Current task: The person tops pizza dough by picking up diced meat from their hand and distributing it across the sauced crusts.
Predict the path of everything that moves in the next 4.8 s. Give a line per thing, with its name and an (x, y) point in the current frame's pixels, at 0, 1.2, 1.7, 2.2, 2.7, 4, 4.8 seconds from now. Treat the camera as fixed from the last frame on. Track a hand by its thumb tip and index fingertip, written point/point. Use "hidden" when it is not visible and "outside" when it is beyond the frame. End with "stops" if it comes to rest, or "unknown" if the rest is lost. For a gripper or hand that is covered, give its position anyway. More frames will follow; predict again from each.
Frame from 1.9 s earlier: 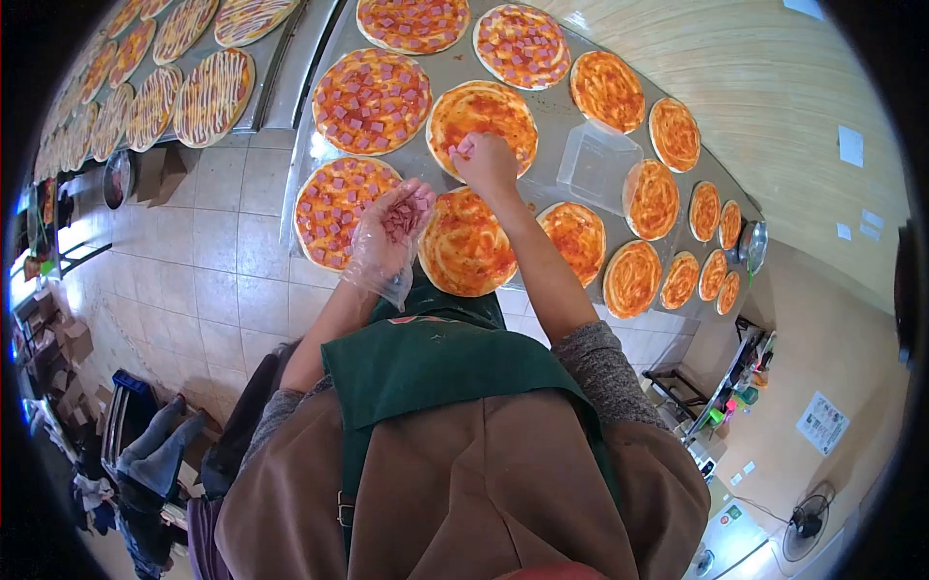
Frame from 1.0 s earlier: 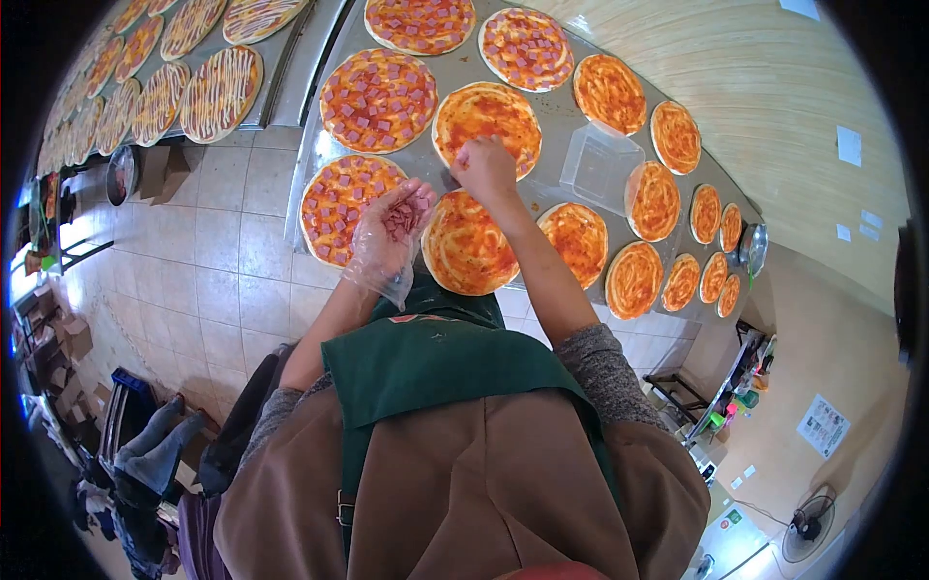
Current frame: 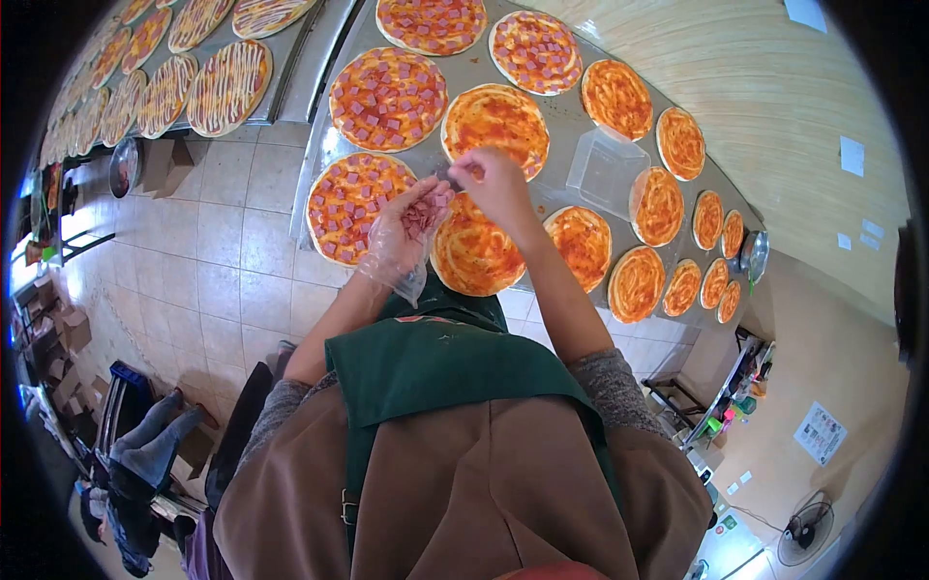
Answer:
handful of diced pink meat: (421, 216) (437, 216) (433, 217) (431, 217) (427, 212) (424, 198) (396, 207)
left hand: (415, 187)/(433, 181) (435, 185)/(454, 181) (430, 184)/(448, 180) (427, 185)/(445, 180) (422, 182)/(439, 178) (417, 168)/(441, 158) (388, 178)/(409, 167)
right hand: (452, 178)/(461, 171) (549, 142)/(547, 138) (550, 137)/(549, 136) (544, 124)/(544, 119) (547, 99)/(546, 103) (437, 180)/(435, 167) (459, 150)/(463, 152)

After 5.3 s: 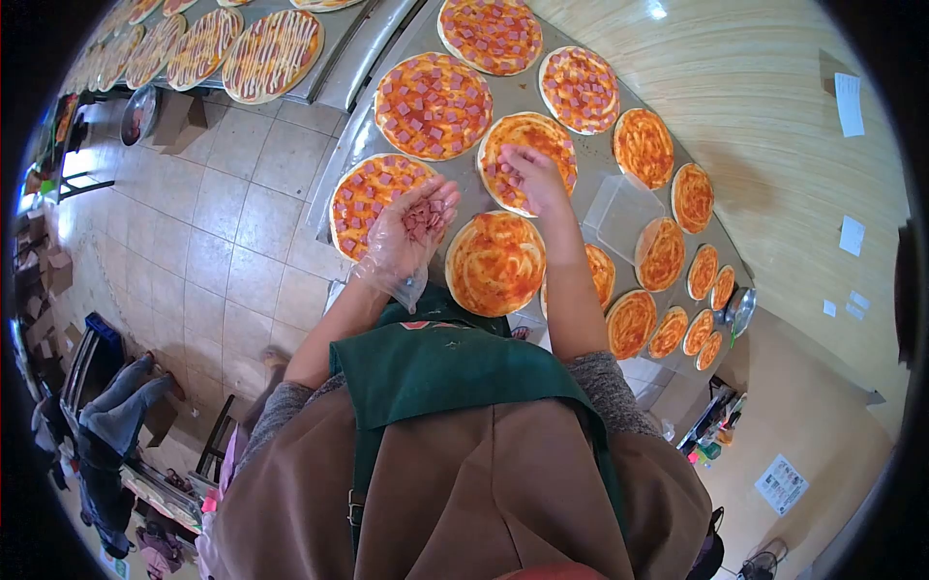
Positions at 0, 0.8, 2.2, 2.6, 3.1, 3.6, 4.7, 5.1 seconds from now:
right hand: (507, 152)/(502, 152) (494, 148)/(506, 149) (510, 132)/(508, 128) (502, 132)/(505, 134) (496, 140)/(499, 138) (452, 198)/(454, 186) (516, 120)/(517, 119) (530, 118)/(529, 117)

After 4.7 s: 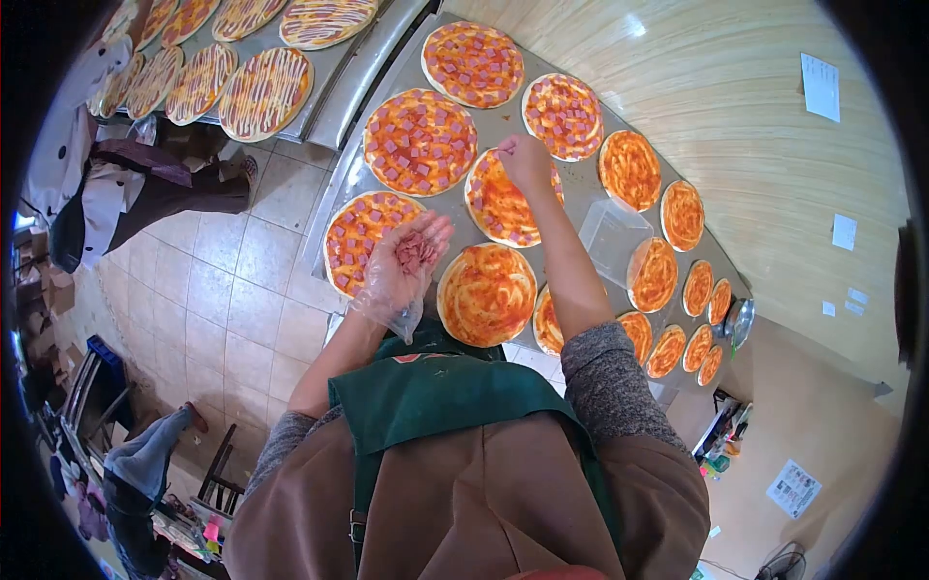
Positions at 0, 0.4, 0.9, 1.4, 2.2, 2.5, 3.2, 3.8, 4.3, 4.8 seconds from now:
handful of diced pink meat: (415, 251) (413, 252) (415, 252) (425, 240) (436, 253) (435, 250) (427, 249) (426, 252) stops
left hand: (407, 222)/(432, 215) (404, 220)/(429, 214) (407, 219)/(432, 213) (411, 212)/(436, 208) (429, 224)/(456, 218) (428, 222)/(455, 216) (417, 219)/(446, 214) (420, 222)/(448, 215) stops
right hand: (501, 152)/(502, 151) (515, 150)/(514, 148) (529, 150)/(529, 149) (433, 226)/(430, 214) (543, 156)/(544, 154) (544, 154)/(549, 155) (558, 178)/(570, 174) (571, 179)/(567, 176) (568, 187)/(568, 185) (568, 192)/(569, 188)

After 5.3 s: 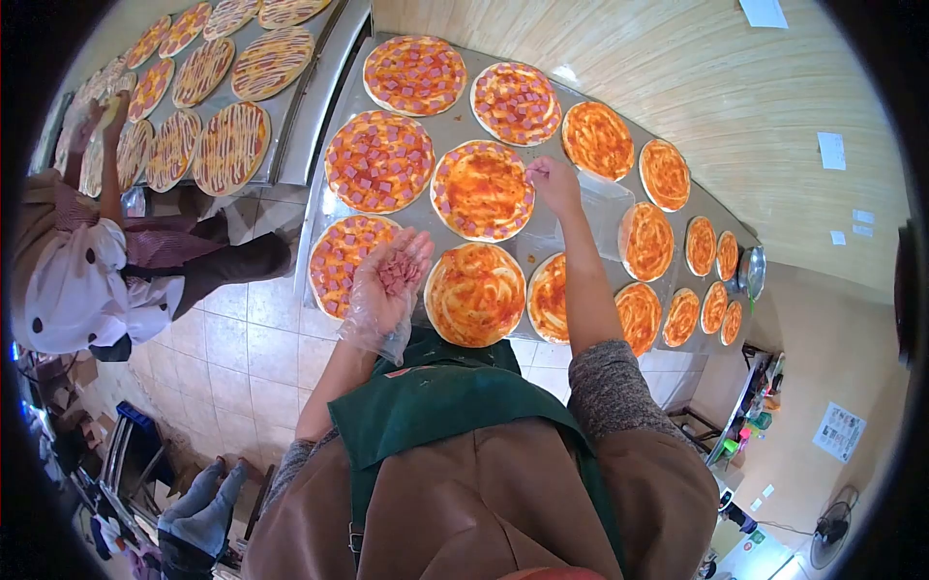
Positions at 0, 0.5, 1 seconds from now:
right hand: (531, 172)/(531, 171) (528, 169)/(529, 167) (496, 196)/(494, 193)

